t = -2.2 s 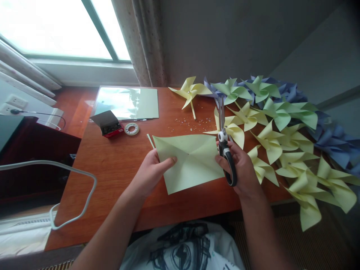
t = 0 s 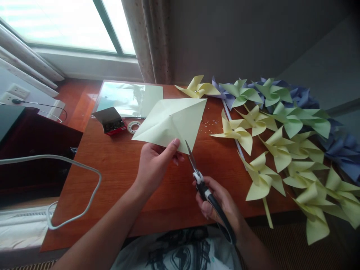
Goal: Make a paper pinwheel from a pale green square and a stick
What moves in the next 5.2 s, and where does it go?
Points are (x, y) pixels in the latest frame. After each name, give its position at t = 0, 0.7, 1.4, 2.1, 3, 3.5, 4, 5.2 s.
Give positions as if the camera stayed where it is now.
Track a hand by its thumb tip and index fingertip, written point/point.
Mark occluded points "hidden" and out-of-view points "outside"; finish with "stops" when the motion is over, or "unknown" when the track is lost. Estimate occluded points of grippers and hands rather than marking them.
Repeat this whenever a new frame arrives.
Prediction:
pale green paper square: (172, 122) (175, 124) (175, 124) (174, 124) (173, 127) (175, 132) (179, 133) (177, 134)
left hand: (182, 141)/(181, 151) (184, 144)/(184, 153) (183, 145)/(183, 155) (184, 144)/(183, 154) (182, 144)/(181, 150) (180, 142)/(178, 144) (184, 146)/(184, 145) (183, 146)/(182, 143)
right hand: (202, 203)/(194, 185) (202, 194)/(193, 180) (200, 193)/(193, 180) (199, 193)/(193, 181) (198, 197)/(194, 184) (199, 197)/(193, 187) (198, 193)/(192, 183) (197, 193)/(194, 186)

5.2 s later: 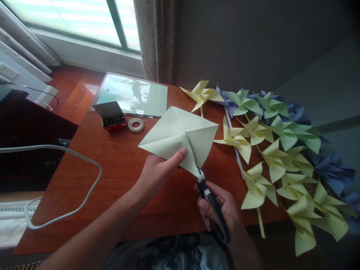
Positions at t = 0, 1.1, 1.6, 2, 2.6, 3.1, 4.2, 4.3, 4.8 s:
pale green paper square: (182, 136) (186, 139) (185, 138) (181, 134) (198, 164) (204, 141) (175, 128) stops
black and white scissors: (201, 178) (202, 177) (201, 176) (198, 181) (228, 161) (254, 144) (224, 179) (221, 184) (203, 184)
left hand: (187, 149)/(185, 146) (190, 152)/(190, 149) (190, 151)/(190, 148) (184, 148)/(185, 141) (185, 170)/(188, 155) (166, 138)/(196, 146) (184, 144)/(183, 142) (183, 143)/(183, 143) (186, 146)/(184, 149)
right hand: (199, 199)/(194, 191) (199, 197)/(191, 189) (196, 200)/(191, 188) (194, 211)/(190, 191) unknown

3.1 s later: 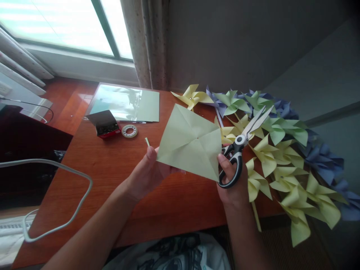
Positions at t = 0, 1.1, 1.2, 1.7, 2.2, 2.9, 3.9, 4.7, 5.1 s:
pale green paper square: (193, 142) (165, 132) (164, 131) (165, 133) (166, 136) (166, 135) (165, 134) (165, 133) (167, 141)
black and white scissors: (240, 142) (215, 177) (212, 182) (195, 183) (196, 180) (196, 180) (196, 180) (196, 180) (194, 183)
left hand: (154, 142)/(185, 147) (174, 146)/(174, 145) (173, 145)/(174, 146) (177, 148)/(176, 151) (180, 150)/(178, 152) (181, 150)/(178, 153) (180, 150)/(177, 153) (179, 150)/(178, 152) (171, 144)/(171, 143)
right hand: (218, 155)/(223, 147) (222, 202)/(207, 186) (219, 207)/(205, 190) (201, 208)/(190, 194) (200, 204)/(191, 190) (199, 203)/(190, 189) (196, 202)/(191, 191) (194, 204)/(191, 193) (190, 206)/(190, 193)

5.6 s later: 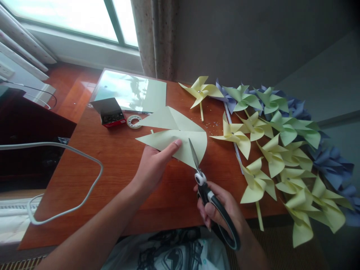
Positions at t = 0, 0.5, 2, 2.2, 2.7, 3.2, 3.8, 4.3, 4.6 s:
pale green paper square: (176, 133) (181, 132) (183, 131) (184, 131) (184, 134) (186, 133) (186, 133) (186, 134) (168, 124)
black and white scissors: (201, 179) (202, 177) (203, 175) (203, 175) (201, 176) (203, 174) (203, 175) (201, 176) (207, 184)
left hand: (182, 140)/(181, 136) (185, 144)/(186, 138) (187, 145)/(187, 143) (187, 144)/(187, 142) (184, 141)/(182, 137) (186, 145)/(186, 142) (186, 146)/(185, 140) (185, 143)/(184, 140) (168, 130)/(165, 127)
right hand: (205, 203)/(194, 191) (207, 199)/(195, 190) (201, 195)/(195, 188) (201, 195)/(196, 189) (199, 199)/(194, 189) (199, 195)/(194, 189) (198, 195)/(194, 188) (195, 206)/(193, 188) (206, 221)/(203, 190)

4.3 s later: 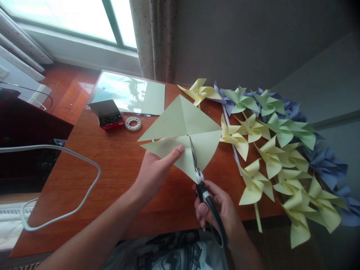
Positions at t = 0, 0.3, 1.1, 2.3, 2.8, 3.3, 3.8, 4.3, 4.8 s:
pale green paper square: (184, 136) (167, 126) (199, 158) (168, 115) (174, 118) (178, 121) stops
black and white scissors: (200, 178) (206, 187) (245, 144) (221, 171) (198, 182) (197, 179) stops
left hand: (184, 146)/(183, 142) (167, 132)/(164, 130) (185, 155)/(189, 151) (181, 145)/(177, 151) (184, 146)/(182, 156) (186, 149)/(184, 157) stops
right hand: (194, 209)/(192, 190) (205, 224)/(202, 192) (227, 162)/(231, 153) (210, 189)/(213, 174) (192, 211)/(195, 190) (197, 205)/(192, 187) stops

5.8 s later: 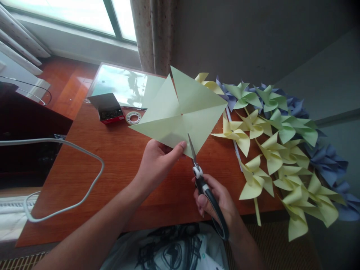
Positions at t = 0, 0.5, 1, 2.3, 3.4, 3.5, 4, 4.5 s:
pale green paper square: (182, 114) (182, 114) (182, 115) (182, 121) (183, 128) stops
left hand: (187, 144)/(186, 151) (187, 144)/(185, 151) (187, 144)/(186, 152) (190, 146)/(186, 155) (186, 141)/(186, 138) (188, 143)/(187, 140) stops
right hand: (196, 196)/(192, 183) (194, 196)/(192, 183) (193, 197)/(192, 183) (195, 191)/(192, 182) (195, 196)/(193, 184) (196, 193)/(193, 183) (194, 189)/(192, 181) (194, 189)/(193, 183)

